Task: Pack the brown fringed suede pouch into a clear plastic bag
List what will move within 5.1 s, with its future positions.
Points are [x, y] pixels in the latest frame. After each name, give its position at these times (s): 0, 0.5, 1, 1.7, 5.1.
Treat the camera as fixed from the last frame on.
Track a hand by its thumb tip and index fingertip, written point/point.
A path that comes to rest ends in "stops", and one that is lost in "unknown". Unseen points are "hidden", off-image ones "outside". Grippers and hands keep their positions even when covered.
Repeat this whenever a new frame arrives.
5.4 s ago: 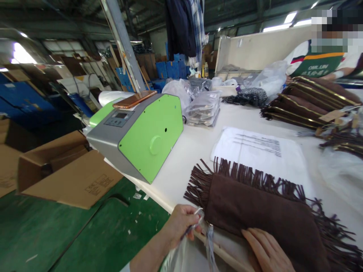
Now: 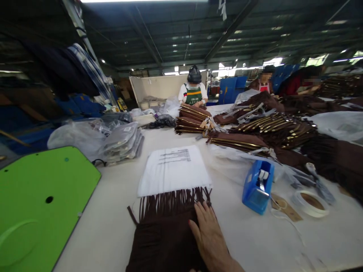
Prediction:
brown fringed suede pouch: [167, 238] [178, 238] [177, 218] [179, 208] hidden
right hand: [189, 223]/[192, 207] [225, 198]/[222, 199] [200, 191]/[198, 199] [184, 189]/[177, 196] [240, 161]/[245, 165]

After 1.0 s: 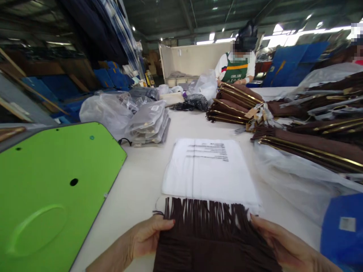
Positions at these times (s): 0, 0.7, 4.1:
brown fringed suede pouch: [211, 243] [217, 234] hidden
left hand: [175, 224]/[182, 228] [203, 217]/[213, 215] [310, 196]/[307, 182]
right hand: [250, 218]/[248, 230] [232, 215]/[215, 216] [327, 187]/[336, 195]

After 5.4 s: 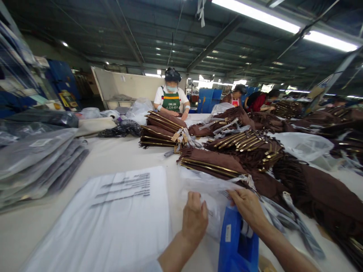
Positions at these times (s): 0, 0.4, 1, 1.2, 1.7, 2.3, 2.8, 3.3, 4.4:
small clear plastic bag: [214, 206] [211, 205] hidden hidden hidden outside hidden outside outside
right hand: [228, 188]/[231, 202] [222, 200]/[226, 213] unknown

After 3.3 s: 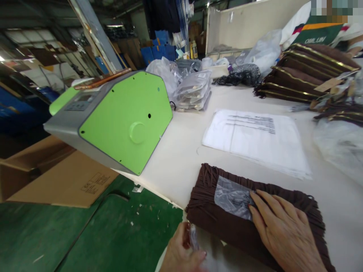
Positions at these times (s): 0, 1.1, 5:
brown fringed suede pouch: [252, 219] [253, 210] [257, 209]
small clear plastic bag: [238, 199] [243, 197] [254, 198]
left hand: [202, 252]/[197, 234] [184, 210]/[183, 211] [179, 225]/[181, 216]
right hand: [254, 209]/[251, 195] [256, 216]/[250, 200] [240, 238]/[235, 222]

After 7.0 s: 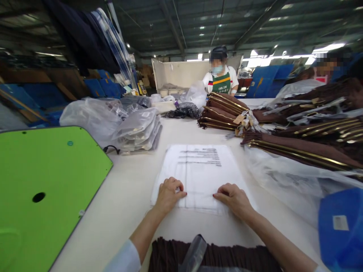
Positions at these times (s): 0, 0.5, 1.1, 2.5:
large clear printed plastic bag: [200, 176] [199, 177] [202, 178] [202, 195]
left hand: [183, 191]/[182, 192] [186, 190]/[189, 192] [159, 184]/[164, 185] [146, 238]/[147, 233]
right hand: [215, 193]/[218, 197] [213, 185]/[218, 193] [251, 199]/[240, 198] [266, 245]/[267, 259]

